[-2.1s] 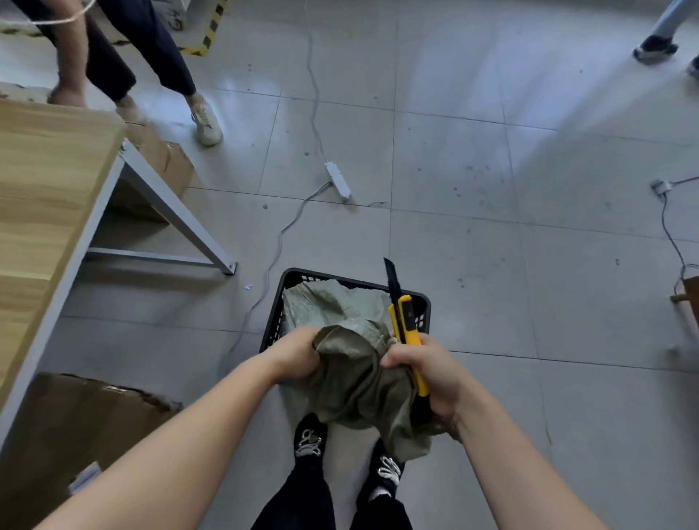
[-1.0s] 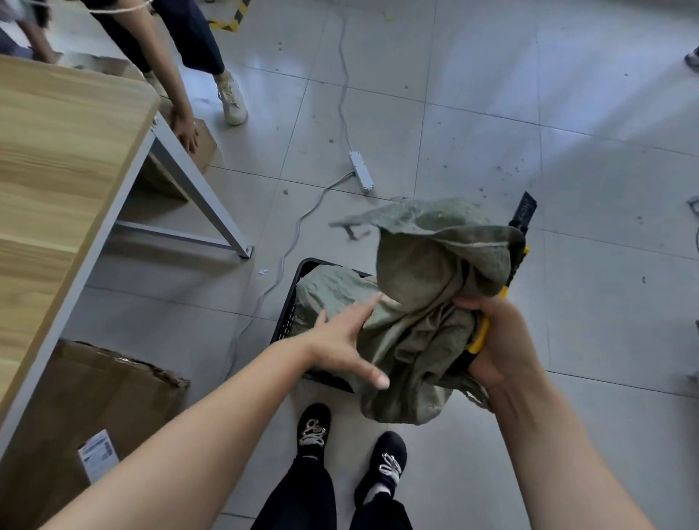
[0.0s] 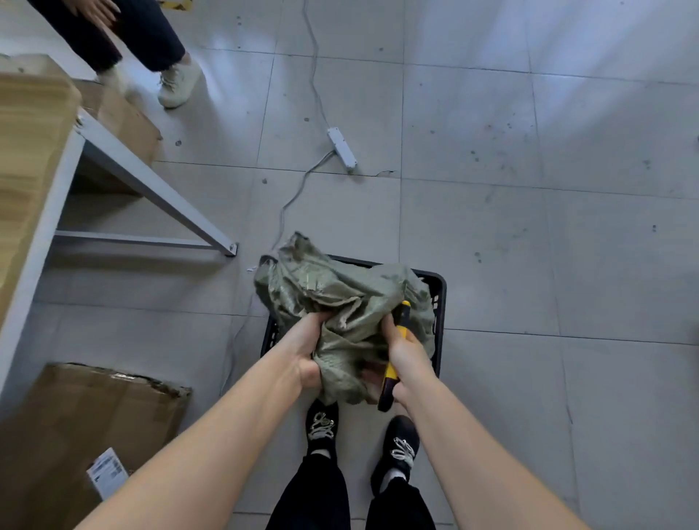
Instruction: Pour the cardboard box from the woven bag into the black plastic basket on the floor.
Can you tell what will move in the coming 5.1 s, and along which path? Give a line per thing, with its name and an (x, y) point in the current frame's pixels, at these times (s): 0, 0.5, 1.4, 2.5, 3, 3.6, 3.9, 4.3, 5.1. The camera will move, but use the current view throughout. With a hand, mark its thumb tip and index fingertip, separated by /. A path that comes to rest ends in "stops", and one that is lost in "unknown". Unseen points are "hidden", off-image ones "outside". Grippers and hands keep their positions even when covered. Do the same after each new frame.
green woven bag: (344, 311) (344, 284) (372, 289) (362, 237) (393, 233) (405, 229) (378, 196) (367, 185) (498, 192)
yellow and black utility knife: (396, 350) (398, 332) (467, 313) (453, 253) (491, 271) (499, 271) (459, 179) (441, 151) outside
left hand: (353, 307)/(378, 327) (367, 276)/(387, 292) (354, 284)/(362, 277) (391, 263)/(374, 223) (325, 306)/(336, 305) (349, 267)/(352, 268) (411, 306)/(380, 246) (337, 244)/(339, 251) (376, 269)/(385, 254)
right hand: (380, 308)/(373, 325) (358, 341)/(368, 305) (422, 301)/(431, 293) (414, 228)/(410, 231) (466, 206)/(467, 208) (465, 203)/(461, 206) (384, 178)/(383, 171) (361, 162)/(374, 173) (642, 201)/(620, 196)

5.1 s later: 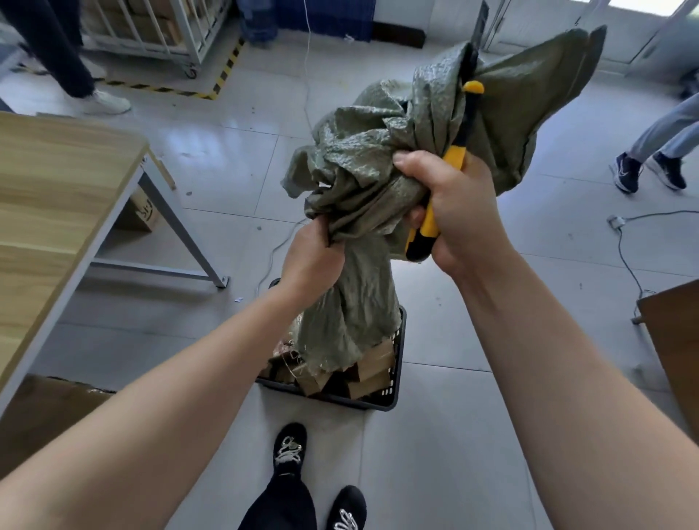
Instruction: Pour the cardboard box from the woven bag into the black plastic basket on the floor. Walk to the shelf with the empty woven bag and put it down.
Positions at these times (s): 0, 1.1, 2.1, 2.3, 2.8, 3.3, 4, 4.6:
green woven bag: (382, 180) (377, 163) (363, 224) (350, 223) (298, 246) (296, 248) (292, 254) (252, 240)
yellow and black utility knife: (453, 156) (481, 138) (497, 177) (489, 174) (446, 177) (405, 161) (517, 155) (520, 199)
left hand: (336, 232)/(342, 229) (307, 201)/(318, 196) (323, 216)/(322, 233) (316, 223)/(309, 233) (286, 218)/(282, 225) (267, 301)/(266, 272) (136, 163)/(142, 134) (111, 97)/(149, 77)
right hand: (394, 160)/(401, 167) (410, 138)/(411, 147) (419, 176)/(433, 188) (410, 176)/(423, 188) (378, 176)/(384, 183) (317, 183)/(331, 190) (465, 169)/(477, 155) (474, 96)/(482, 190)

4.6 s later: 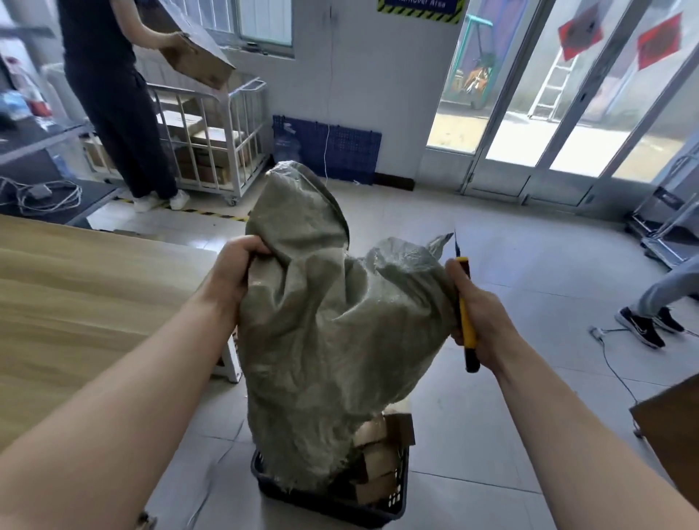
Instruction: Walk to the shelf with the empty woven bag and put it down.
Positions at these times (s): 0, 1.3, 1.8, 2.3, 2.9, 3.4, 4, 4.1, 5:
green woven bag: (333, 322) (357, 351) (423, 381) outside hidden hidden hidden hidden hidden
yellow and black utility knife: (466, 306) (590, 366) outside hidden hidden hidden hidden hidden hidden
left hand: (274, 253)/(295, 246) (284, 283)/(299, 258) (389, 217)/(391, 215) (652, 471)/(673, 428) unknown
right hand: (440, 262)/(449, 301) (552, 329)/(560, 321) (687, 439)/outside unknown

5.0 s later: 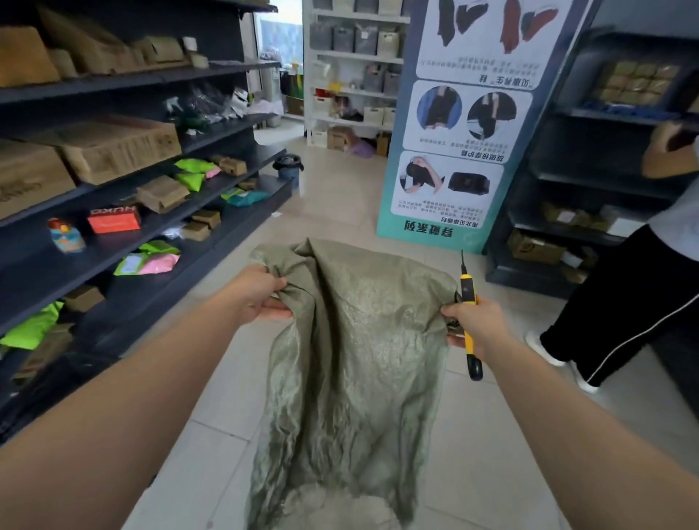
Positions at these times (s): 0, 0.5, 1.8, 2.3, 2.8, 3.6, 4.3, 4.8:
green woven bag: (352, 372) (375, 296) (414, 200) (419, 183) (410, 196) (401, 239) stops
yellow and black utility knife: (470, 319) (453, 229) (461, 151) (454, 144) (444, 164) (429, 204) (428, 170) (454, 151)
left hand: (287, 282)/(293, 277) (343, 205)/(344, 204) (402, 137)/(404, 135) (406, 134)/(408, 134) (403, 156)/(404, 157) (398, 197)/(398, 196) (403, 166)/(401, 169) (428, 143)/(428, 144)
right hand: (440, 313)/(444, 307) (434, 227)/(437, 225) (453, 151)/(455, 148) (449, 145)/(451, 142) (438, 164)/(439, 164) (425, 202)/(425, 204) (427, 171)/(428, 171) (450, 152)/(453, 151)

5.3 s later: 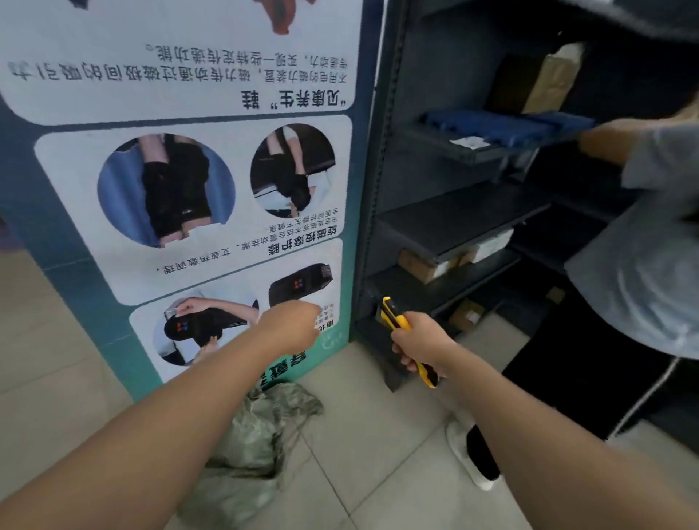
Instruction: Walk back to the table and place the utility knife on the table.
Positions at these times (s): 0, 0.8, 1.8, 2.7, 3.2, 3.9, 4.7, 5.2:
yellow and black utility knife: (406, 339) outside hidden hidden hidden hidden hidden hidden
left hand: (313, 327)/(311, 316) outside unknown
right hand: (397, 334)/(395, 337) outside unknown

